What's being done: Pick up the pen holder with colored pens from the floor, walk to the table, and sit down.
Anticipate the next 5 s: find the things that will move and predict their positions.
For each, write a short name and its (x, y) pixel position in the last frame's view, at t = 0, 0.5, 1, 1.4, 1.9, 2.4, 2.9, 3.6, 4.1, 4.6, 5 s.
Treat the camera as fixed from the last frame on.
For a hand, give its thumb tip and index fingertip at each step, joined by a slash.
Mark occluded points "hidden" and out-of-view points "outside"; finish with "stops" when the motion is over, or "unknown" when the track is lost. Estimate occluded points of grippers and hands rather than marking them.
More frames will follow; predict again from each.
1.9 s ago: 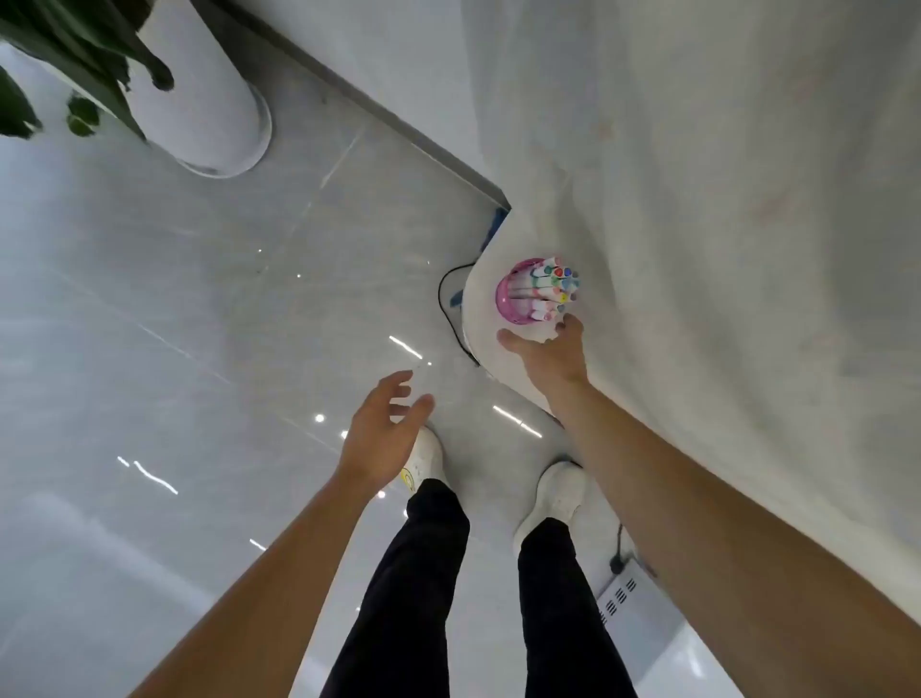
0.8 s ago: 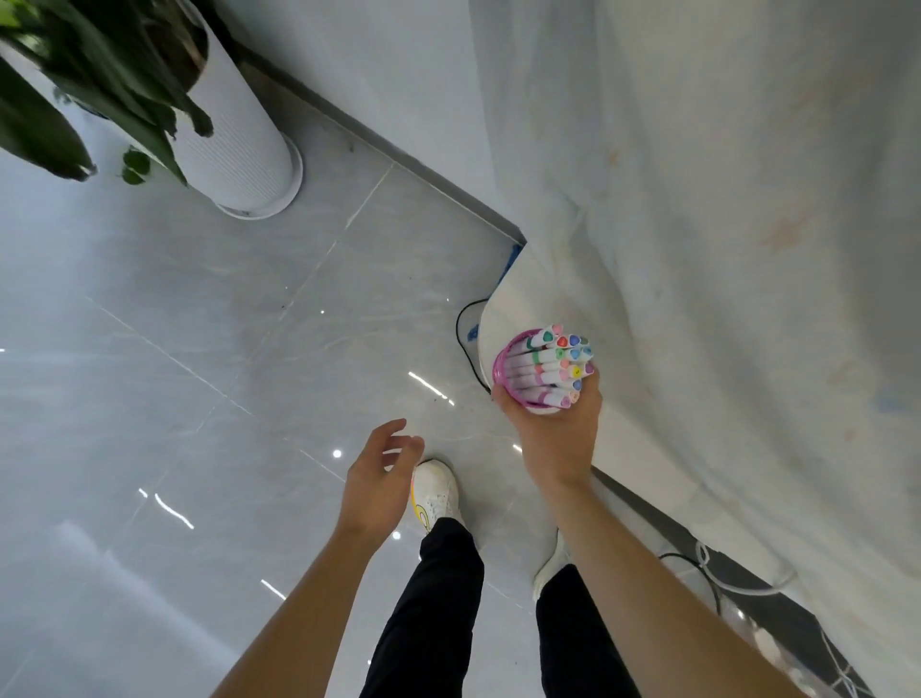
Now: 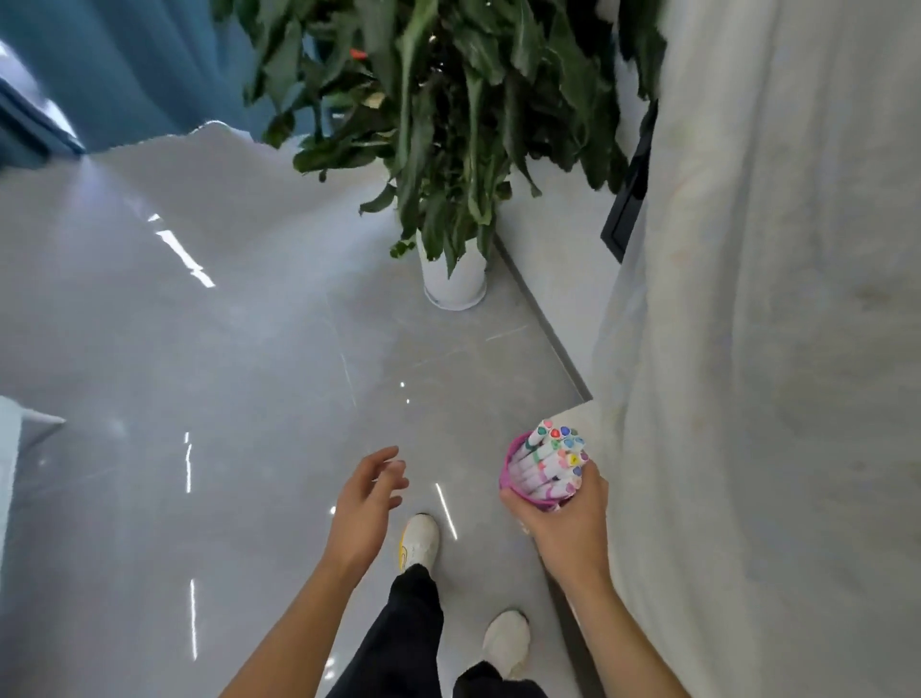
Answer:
pink pen holder: (535, 474) (363, 461) (189, 365) (130, 306) (79, 183) (4, 145) outside outside outside outside outside
bunch of white colored markers: (551, 461) (374, 438) (196, 343) (136, 284) (76, 166) (1, 129) outside outside outside outside outside
left hand: (394, 465)/(401, 450) (190, 540)/(194, 516) (50, 466)/(55, 448) outside/(6, 387) outside outside outside outside outside outside outside
right hand: (498, 498)/(546, 457) (338, 497)/(374, 437) (166, 403)/(207, 347) (121, 342)/(140, 294) (67, 208)/(97, 184) outside/(21, 148) outside outside outside outside outside

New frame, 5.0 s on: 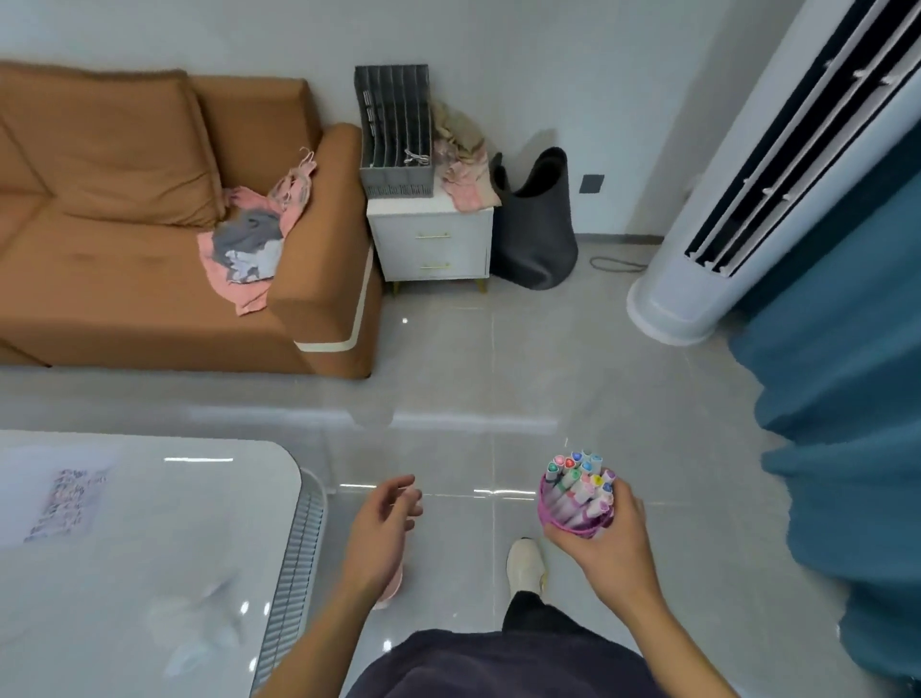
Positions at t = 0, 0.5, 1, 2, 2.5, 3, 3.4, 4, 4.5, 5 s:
pink pen holder: (574, 504) (509, 354) (365, 280) (125, 209) (9, 257) outside outside outside (103, 423) (131, 457)
bunch of white colored markers: (578, 488) (507, 343) (362, 272) (118, 206) outside outside outside outside (98, 432) (124, 468)
left hand: (412, 493)/(418, 482) (382, 401)/(383, 393) (264, 339)/(267, 335) (101, 315)/(100, 315) (12, 355)/(10, 358) outside outside (10, 350)/(13, 388) (96, 409)/(114, 439) (124, 445)/(139, 470)
right hand: (542, 533)/(576, 480) (493, 385)/(507, 334) (356, 308)/(362, 270) (143, 233)/(108, 206) (35, 274)/outside outside outside (12, 346)/outside (104, 405)/(80, 443) (128, 450)/(112, 477)

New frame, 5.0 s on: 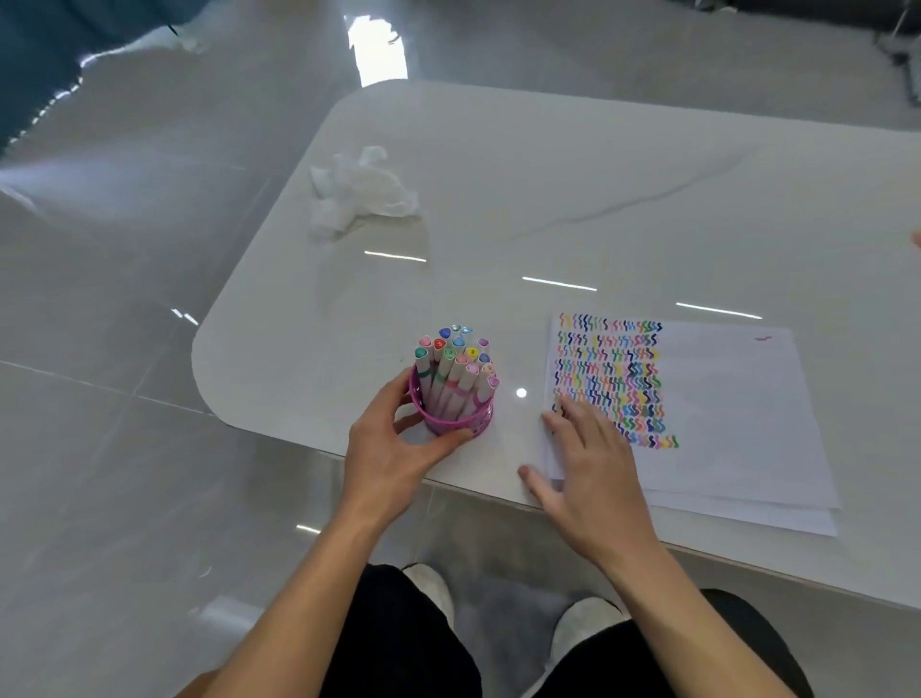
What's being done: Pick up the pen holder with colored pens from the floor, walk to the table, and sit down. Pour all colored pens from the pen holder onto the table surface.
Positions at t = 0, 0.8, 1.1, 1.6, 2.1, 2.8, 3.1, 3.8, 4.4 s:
pink pen holder: (452, 400) (457, 406) (461, 404) (477, 410) (482, 413) (464, 405) (450, 403) (436, 398) (430, 397)
bunch of white colored markers: (455, 370) (455, 376) (462, 375) (484, 385) (489, 383) (479, 363) (451, 359) (437, 355) (434, 358)
left hand: (475, 431)/(431, 367) (472, 430)/(437, 370) (471, 428)/(441, 368) (507, 440)/(461, 372) (511, 434)/(469, 374) (483, 430)/(462, 353) (462, 419)/(446, 343) (479, 422)/(449, 356) (473, 418)/(445, 349)
right hand: (523, 466)/(544, 414) (529, 459)/(551, 401) (552, 457)/(581, 395) (595, 480)/(611, 423) (540, 428)/(553, 379) (445, 398)/(484, 310) (417, 359)/(442, 308) (415, 341)/(430, 318) (416, 334)/(425, 327)

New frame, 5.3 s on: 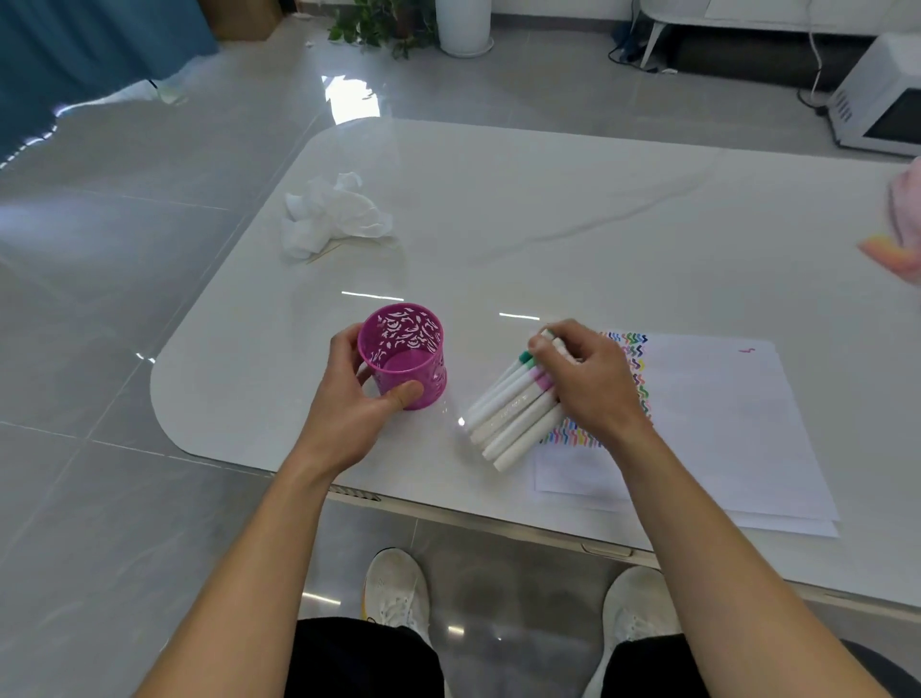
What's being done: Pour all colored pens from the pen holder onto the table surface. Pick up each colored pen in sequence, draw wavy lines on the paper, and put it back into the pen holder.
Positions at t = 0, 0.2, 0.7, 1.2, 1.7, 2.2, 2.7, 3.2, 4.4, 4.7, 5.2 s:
bunch of white colored markers: (517, 406) (493, 411) (479, 387) (488, 382) (500, 365) stops
white marker with purple band: hidden hidden hidden hidden (572, 395) (572, 395) (572, 395) (572, 395) (587, 366) (591, 359) (680, 402)
left hand: (421, 390)/(383, 327) (422, 386)/(380, 318) (420, 382)/(365, 308) (422, 381)/(381, 315) (424, 377)/(349, 299) (492, 396)/(488, 333) (548, 417)/(549, 392) (572, 398)/(561, 383) (566, 396)/(552, 396) (574, 387)/(555, 374) (648, 416)/(651, 395)
right hand: (536, 340)/(533, 353) (499, 346)/(498, 361) (463, 328)/(474, 333) (468, 307)/(477, 305) (525, 287)/(514, 282) (605, 423)/(599, 405) (705, 482)/(698, 454) (687, 472)/(697, 440) (680, 417)/(680, 418) (679, 406)/(679, 419) (668, 384)/(654, 402)

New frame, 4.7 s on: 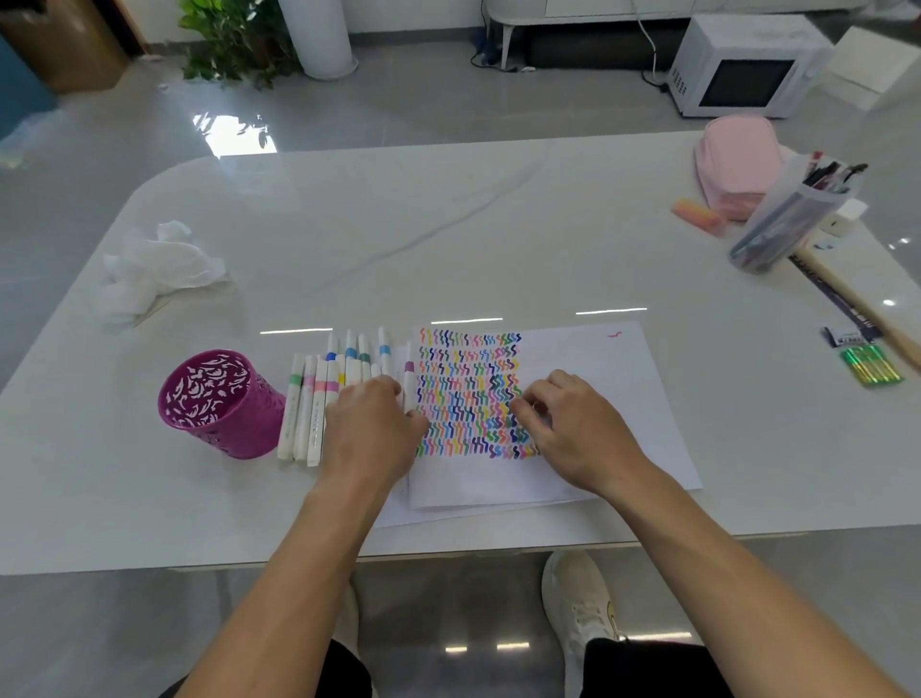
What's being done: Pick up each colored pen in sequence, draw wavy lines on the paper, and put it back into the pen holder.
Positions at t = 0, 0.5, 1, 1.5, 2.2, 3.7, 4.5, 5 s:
white marker with purple band: (409, 374) (478, 402) (487, 364) (509, 396) (545, 393) (576, 347) (564, 350) (561, 351)
white marker cap: hidden (480, 346) (487, 350) (488, 397) hidden (505, 410) stops
left hand: (415, 401)/(398, 392) (476, 417)/(478, 395) (469, 383)/(487, 379) (485, 390)/(477, 397) (522, 381)/(528, 405) (519, 416)/(516, 403) stops
right hand: (515, 398)/(523, 409) (483, 383)/(481, 402) (485, 382)/(478, 376) (507, 403)/(513, 404) (521, 401)/(539, 410) (551, 342)/(564, 337) (541, 347)/(559, 349) (540, 347)/(558, 351)

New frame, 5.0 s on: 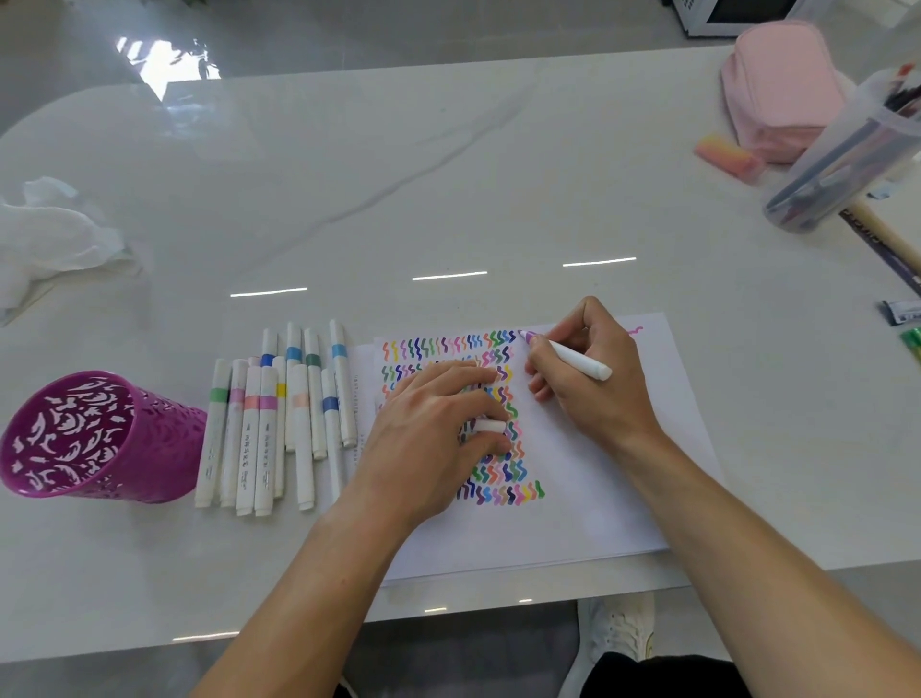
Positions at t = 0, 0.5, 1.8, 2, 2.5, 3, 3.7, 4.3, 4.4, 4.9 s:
white marker with purple band: (567, 355) (569, 358) (600, 370) (601, 385) (586, 393) (556, 413) (543, 406) (228, 361) (143, 364) outside
white marker cap: (489, 426) (490, 426) (479, 388) (478, 401) (494, 424) (469, 441) (454, 419) (161, 337) (74, 334) outside
left hand: (511, 438)/(506, 417) (508, 438)/(504, 416) (488, 388)/(490, 393) (487, 404)/(492, 406) (494, 423)/(504, 430) (465, 437)/(463, 473) (470, 419)/(477, 412) (184, 340)/(167, 310) (92, 347)/(71, 304) outside
right hand: (535, 341)/(559, 346) (531, 346)/(561, 354) (565, 362)/(550, 365) (566, 382)/(558, 386) (552, 398)/(552, 406) (523, 419)/(522, 421) (523, 405)/(505, 402) (526, 379)/(519, 385) (521, 380)/(512, 386) (505, 375)/(494, 382)

